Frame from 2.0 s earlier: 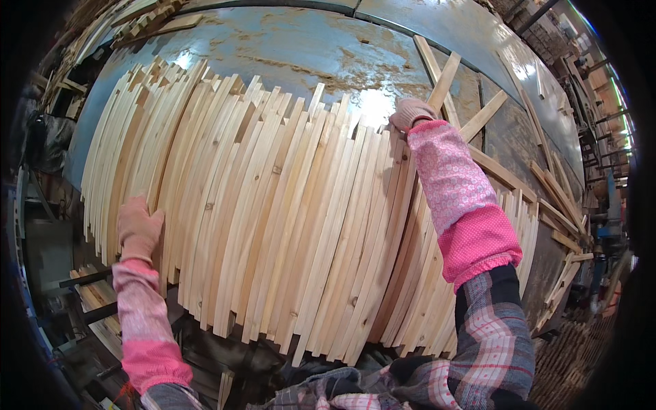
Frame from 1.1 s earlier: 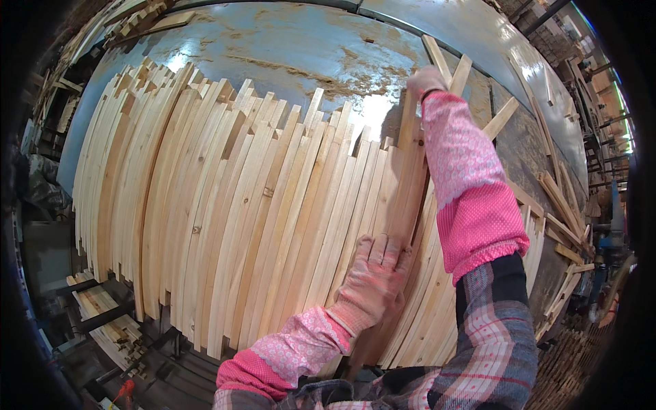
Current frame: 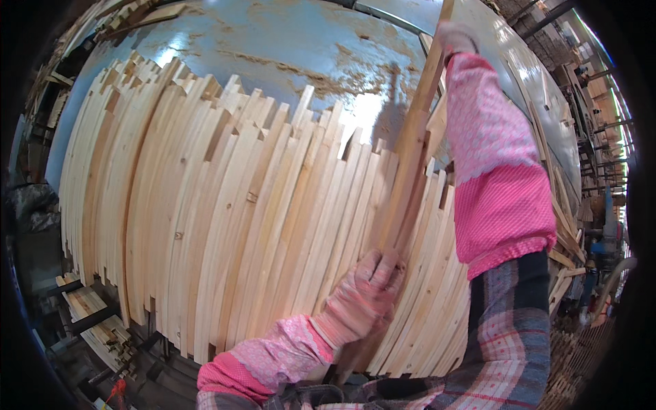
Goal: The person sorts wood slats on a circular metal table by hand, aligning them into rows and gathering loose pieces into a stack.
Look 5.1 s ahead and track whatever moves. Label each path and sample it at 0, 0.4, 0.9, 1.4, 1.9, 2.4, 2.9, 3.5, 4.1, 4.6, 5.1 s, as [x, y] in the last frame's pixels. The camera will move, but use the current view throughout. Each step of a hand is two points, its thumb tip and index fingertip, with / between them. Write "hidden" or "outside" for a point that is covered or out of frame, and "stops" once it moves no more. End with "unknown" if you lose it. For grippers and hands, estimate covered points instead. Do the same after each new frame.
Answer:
long pale wood slat: [415, 123] [414, 53] [380, 142] [219, 218] [199, 205] [165, 210] [264, 255] [280, 258] [280, 247] [259, 245] [262, 256]
pinkish wood slat: hidden hidden hidden hidden hidden hidden [221, 223] [197, 235] [245, 215] [211, 252] [243, 251]
yellowish wood slat: hidden hidden hidden hidden hidden hidden outside outside outside [218, 384] [245, 307]
left hand: [385, 305]/[400, 269] [392, 296]/[395, 256] [314, 288]/[267, 246] [160, 261]/[119, 226] [142, 249]/[133, 244] [178, 266]/[162, 250] [236, 313]/[220, 284] [196, 293]/[194, 277] [260, 314]/[214, 279] [221, 325]/[228, 313] [248, 323]/[249, 312]
right hand: [438, 37]/[446, 35] [512, 27]/[504, 25] [415, 85]/[406, 96] [187, 187]/[214, 183] [177, 176]/[198, 172] [176, 232]/[186, 221] [251, 293]/[265, 280] [275, 290]/[283, 279] [271, 273]/[275, 266] [240, 268]/[261, 253] [235, 273]/[246, 264]

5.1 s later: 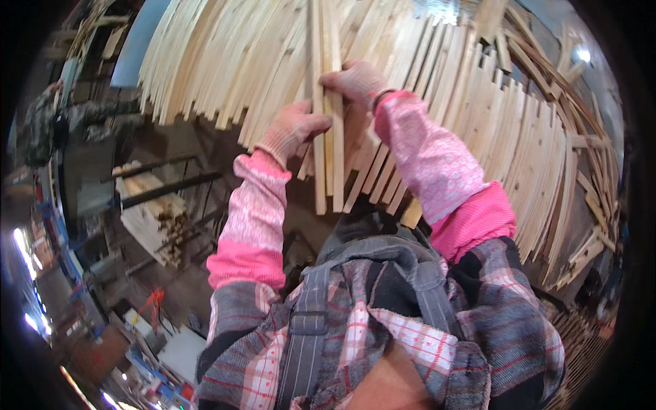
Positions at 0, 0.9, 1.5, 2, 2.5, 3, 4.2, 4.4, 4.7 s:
long pale wood slat: [335, 102] [560, 193] [560, 193] [557, 183] [534, 199] [527, 199] hidden hidden hidden
pinkish wood slat: [318, 102] [552, 179] [552, 179] [547, 173] [523, 182] [518, 181] hidden hidden hidden
yellowish wood slat: [327, 102] [555, 184] [555, 184] [550, 176] [526, 189] [521, 189] hidden hidden hidden
tan wood slat: hidden [563, 199] [563, 199] [556, 200] [553, 187] [583, 177] hidden hidden hidden
knotty pale wood slat: hidden hidden hidden hidden hidden hidden [583, 228] [594, 248] [601, 249]
left hand: [327, 120]/[327, 119] [345, 117]/[329, 86] [463, 194]/[466, 175] [546, 240]/[543, 222] [533, 209]/[539, 185] [529, 211]/[534, 184] [602, 167]/[601, 159] [594, 194]/[597, 183] [584, 220]/[581, 211]
right hand: [322, 79]/[328, 83] [547, 212]/[546, 209] [516, 219]/[512, 217] [539, 230]/[553, 223] [546, 222]/[555, 209] [524, 234]/[519, 228] [573, 265]/[575, 249] [578, 284]/[579, 270] [584, 277]/[585, 265]

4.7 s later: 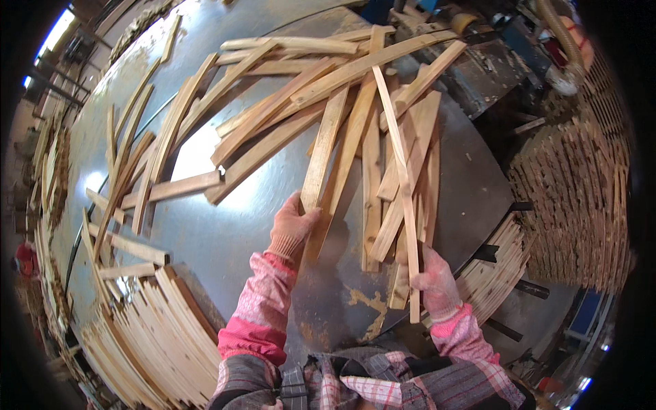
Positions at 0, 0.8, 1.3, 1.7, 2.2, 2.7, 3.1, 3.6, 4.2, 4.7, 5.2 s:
knotty pale wood slat: [402, 184] [248, 318] [242, 322] [212, 327] [212, 327] hidden hidden hidden hidden hidden hidden
wide yellowish wood slat: [324, 149] [230, 331] [228, 341] [194, 351] [209, 295] [271, 221] [239, 88] [239, 88] [239, 88] [239, 88] hidden
golden wood slat: [346, 154] [346, 154] [346, 154] [346, 154] [357, 164] [342, 186] [289, 121] outside outside outside hidden
pale wood slat: hidden hidden hidden hidden hidden hidden [146, 129] [138, 129] [165, 127] [163, 239] [167, 275]
tan wood slat: hidden hidden hidden hidden hidden hidden hidden [257, 47] [252, 81] [223, 49] [220, 141]
left hand: [320, 209]/[313, 196] [236, 340]/[245, 323] [237, 350]/[244, 340] [212, 364]/[215, 348] [224, 315]/[231, 303] [281, 260]/[293, 257] [256, 237]/[244, 225] [154, 181]/[137, 187] [208, 156]/[180, 163] [218, 269]/[215, 261] [247, 303]/[238, 293]
right hand: [415, 283]/[404, 254] [289, 364]/[272, 341] [271, 368]/[262, 349] [262, 354]/[267, 346] [335, 243]/[353, 230] [355, 310]/[360, 281] [326, 229]/[325, 204] [299, 48]/[311, 38] [289, 83]/[302, 71] [254, 83]/[264, 66] [274, 162]/[267, 148]

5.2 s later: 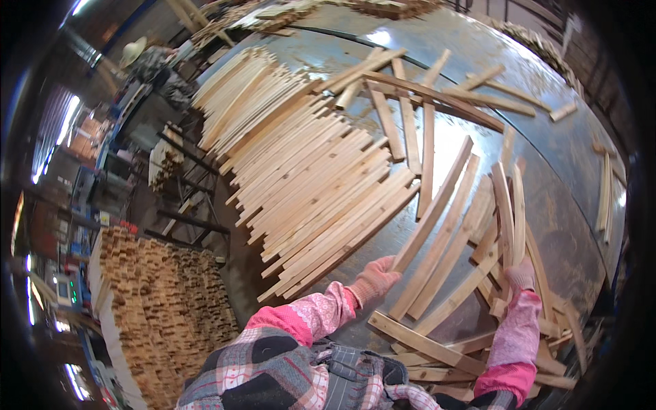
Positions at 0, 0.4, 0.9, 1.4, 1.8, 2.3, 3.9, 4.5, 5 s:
pale wood slat: [433, 203] [403, 215] [376, 255] [356, 268] [356, 268] [355, 261] hidden hidden hidden
tan wood slat: [518, 215] [458, 234] [391, 285] [379, 287] [365, 283] [358, 275] hidden hidden hidden
pinkish wood slat: [504, 220] [441, 241] [379, 279] [361, 280] [358, 280] [354, 269] hidden hidden hidden
thick pale wood slat: [425, 343] [425, 343] [425, 343] [425, 343] [425, 343] [462, 314] [376, 258] stops
light brown wood slat: [426, 159] [426, 159] [426, 159] [426, 159] [426, 159] [426, 159] [426, 159] [434, 158] [444, 154]
left hand: [400, 274]/[404, 262] [380, 289]/[379, 273] [344, 318]/[353, 307] [327, 320]/[335, 317] [322, 319]/[323, 296] [333, 308]/[344, 279] [291, 327]/[291, 328] [348, 290]/[361, 269] [344, 290]/[358, 270]
right hand: [509, 269]/[517, 259] [433, 272]/[437, 270] [368, 299]/[374, 293] [349, 306]/[358, 303] [341, 299]/[349, 302] [445, 309]/[472, 327] [395, 248]/[402, 248] [445, 195]/[452, 192] [444, 199]/[455, 198]

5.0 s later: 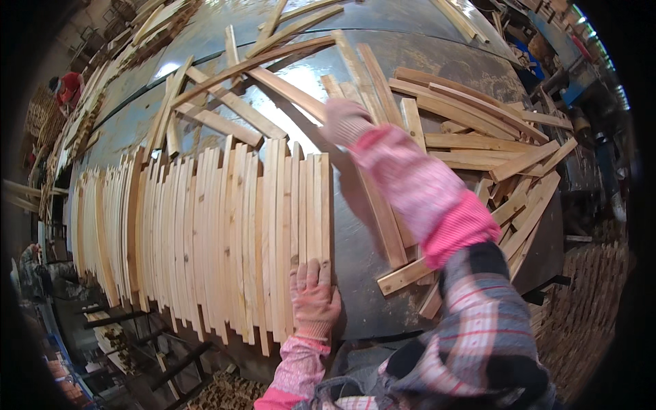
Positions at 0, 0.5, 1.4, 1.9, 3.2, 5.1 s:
light brown wood slat: [292, 94] [344, 155] [326, 242] hidden hidden hidden
long pinkish wood slat: [371, 184] [360, 155] [334, 247] [304, 251] [258, 245] hidden
pale wood slat: [385, 166] [385, 166] [368, 175] [327, 249] [265, 254] hidden
bunch of wood slats: hidden hidden hidden hidden [158, 126] [171, 89]
long dark brown wood slat: [251, 64] [251, 64] [251, 64] [251, 64] [251, 64] [281, 45]
left hand: [334, 290]/[325, 263] [332, 287]/[321, 260] [342, 271]/[327, 239] [344, 279]/[320, 249] [281, 290]/[266, 260] [163, 137]/[147, 132]
right hand: [328, 131]/[337, 121] [382, 242]/[402, 208] [367, 255]/[382, 238] [344, 264]/[344, 266] [271, 258]/[280, 260] [272, 48]/[283, 51]

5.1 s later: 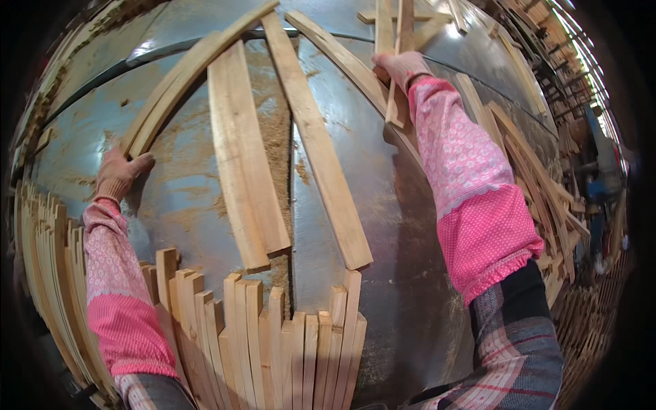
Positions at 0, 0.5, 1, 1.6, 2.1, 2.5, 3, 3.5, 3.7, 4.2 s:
bunch of wood slats: [184, 72] [299, 63] [304, 71] [291, 71] [328, 65] [325, 58] [325, 62] [473, 207] [470, 298] [443, 384]
long dark brown wood slat: [402, 61] [448, 153] [495, 202] hidden hidden hidden hidden hidden hidden hidden
pale wood slat: [383, 36] [464, 141] [464, 198] [491, 194] [565, 75] [565, 75] hidden hidden hidden hidden
flat tan wood slat: [343, 61] [343, 61] [343, 61] [343, 61] [343, 61] [399, 86] [437, 51] [525, 236] [517, 281] [470, 229]
left hand: [151, 157]/[121, 141] [270, 105]/[246, 99] [286, 117]/[235, 112] [281, 109]/[244, 103] [307, 93]/[284, 87] [312, 102]/[275, 90] [313, 85]/[278, 81] [481, 219]/[458, 205] [457, 291]/[442, 271] [403, 362]/[360, 338]
right hand: [384, 57]/[392, 68] [450, 241]/[466, 215] [484, 274]/[491, 258] [476, 257]/[481, 238] [430, 135]/[442, 125] [464, 158]/[449, 140] [472, 86]/[466, 86] [521, 328]/[529, 293] [508, 358]/[514, 327] [467, 315]/[487, 285]

